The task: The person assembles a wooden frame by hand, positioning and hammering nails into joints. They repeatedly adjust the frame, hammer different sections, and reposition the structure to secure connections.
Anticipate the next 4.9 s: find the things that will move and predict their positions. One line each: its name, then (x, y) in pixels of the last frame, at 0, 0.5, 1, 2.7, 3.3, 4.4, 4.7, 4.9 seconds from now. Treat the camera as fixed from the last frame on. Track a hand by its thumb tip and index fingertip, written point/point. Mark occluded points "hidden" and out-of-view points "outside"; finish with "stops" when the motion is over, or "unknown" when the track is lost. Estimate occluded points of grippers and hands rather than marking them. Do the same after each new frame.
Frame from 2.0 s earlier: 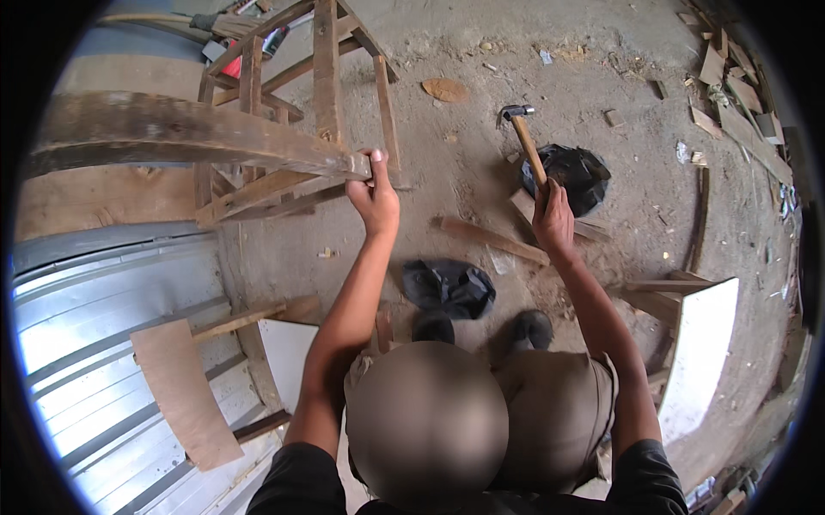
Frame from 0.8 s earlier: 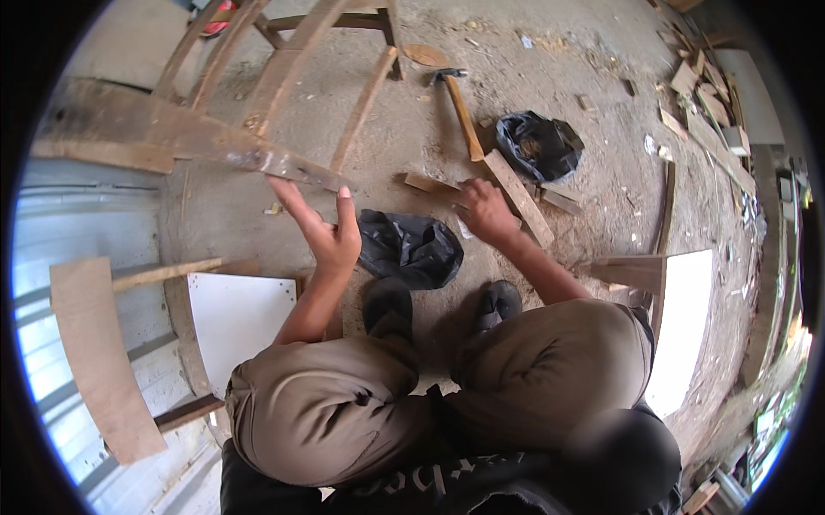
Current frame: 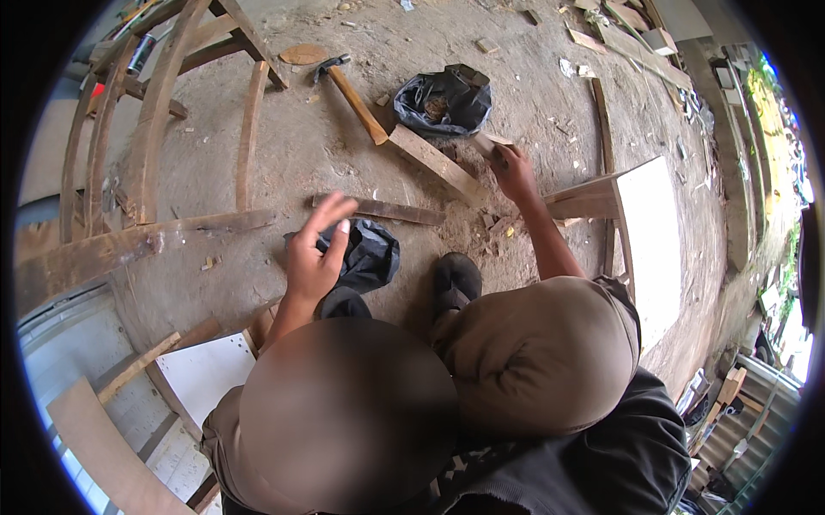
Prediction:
short wooden block: (489, 149) (365, 156) (239, 265) (226, 226) (194, 197) (197, 186) stops
left hand: (342, 228)/(329, 194) (314, 186)/(309, 157) (214, 274)/(217, 255) (235, 223)/(211, 228) (227, 223)/(193, 203) (226, 227)/(195, 203) (235, 218)/(194, 202) (233, 214)/(194, 202)
right hand: (485, 159)/(488, 145) (382, 148)/(367, 169) (244, 239)/(259, 243) (256, 253)/(246, 223) (203, 218)/(202, 196) (203, 208)/(201, 179) (204, 207)/(203, 181) (206, 208)/(208, 179)

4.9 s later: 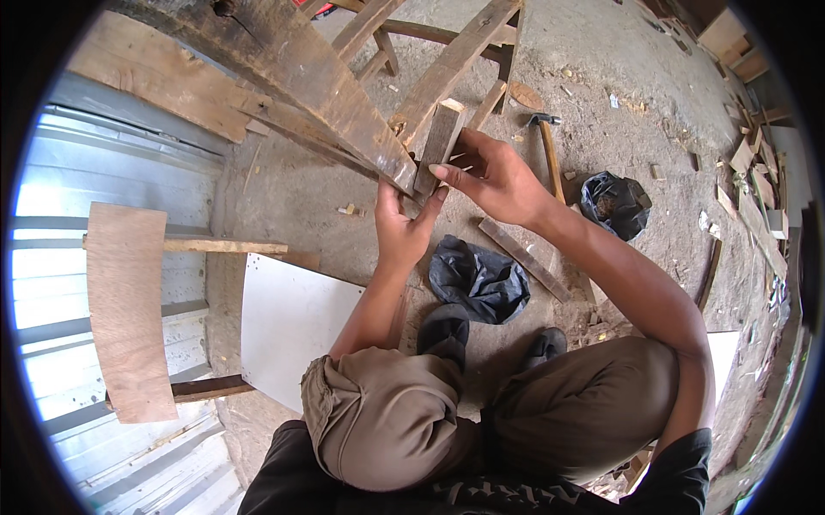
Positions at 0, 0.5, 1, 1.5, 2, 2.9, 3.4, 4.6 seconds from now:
short wooden block: (438, 147) (433, 149) (467, 164) (539, 207) stops
long dark wooden strip: (523, 259) (523, 259) (523, 259) (518, 256) (555, 222) (567, 236) (607, 281) (566, 327)
medium brown wooden batten: hidden hidden hidden hidden hidden (564, 468) (564, 468) (615, 409)
left hand: (442, 193)/(410, 156) (440, 193)/(407, 156) (438, 199)/(403, 162) (477, 242)/(418, 200) (540, 259)/(550, 227) (577, 240)/(572, 232) (617, 298)/(613, 288) (600, 334)/(607, 322)
right hand: (438, 173)/(442, 150) (439, 174)/(446, 156) (482, 189)/(491, 167) (525, 277)/(528, 251) (550, 246)/(560, 241) (575, 268)/(558, 268) (604, 312)/(608, 314) (621, 419)/(615, 416)

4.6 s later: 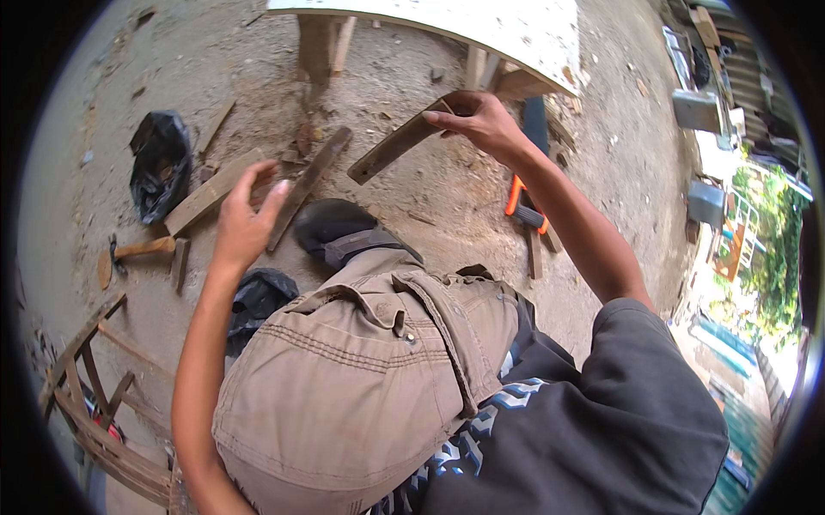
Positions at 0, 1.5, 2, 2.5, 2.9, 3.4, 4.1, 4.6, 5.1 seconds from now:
medium brown wooden batten: (402, 139) (118, 407) (169, 419) (167, 425) (166, 420) (160, 428) (158, 429) (114, 405) (100, 416)
left hand: (281, 187)/(274, 165) (171, 380)/(150, 389) (220, 428)/(216, 424) (184, 424)/(174, 433) (185, 401)/(178, 410) (178, 409)/(173, 413) (176, 410)/(172, 413) (131, 367)/(126, 371) (132, 331)/(113, 337)
right hand: (430, 117)/(434, 113) (93, 370)/(82, 348) (174, 421)/(157, 404) (171, 432)/(154, 414) (172, 431)/(156, 411) (165, 437)/(149, 416) (163, 432)/(145, 415) (134, 396)/(93, 362) (128, 382)/(85, 353)

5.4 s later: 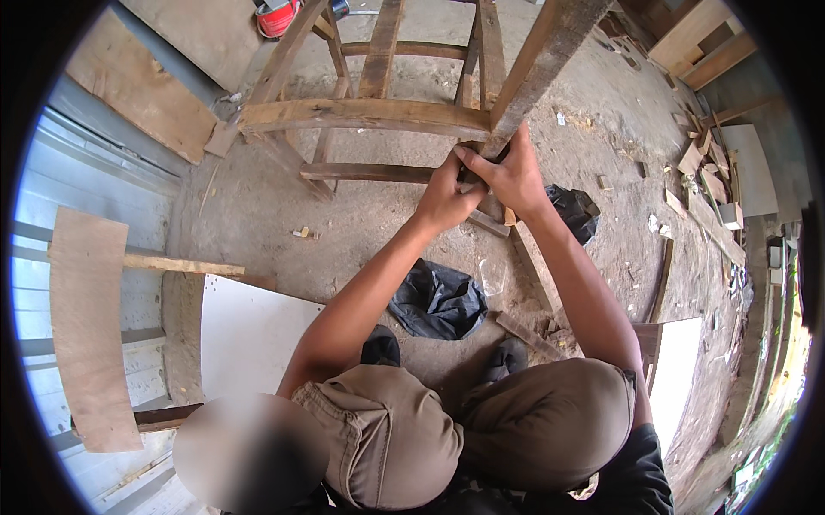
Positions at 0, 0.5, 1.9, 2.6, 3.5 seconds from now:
medium brown wooden batten: (487, 152) (485, 155) (434, 161) stops
left hand: (487, 184)/(482, 151) (457, 173)/(453, 167) (430, 153)/(415, 127) (426, 152)/(413, 127) (438, 158)/(415, 136)
right hand: (463, 154)/(500, 110) (467, 163)/(510, 115) (429, 165)/(440, 134) (428, 165)/(445, 129) (431, 172)/(455, 131)

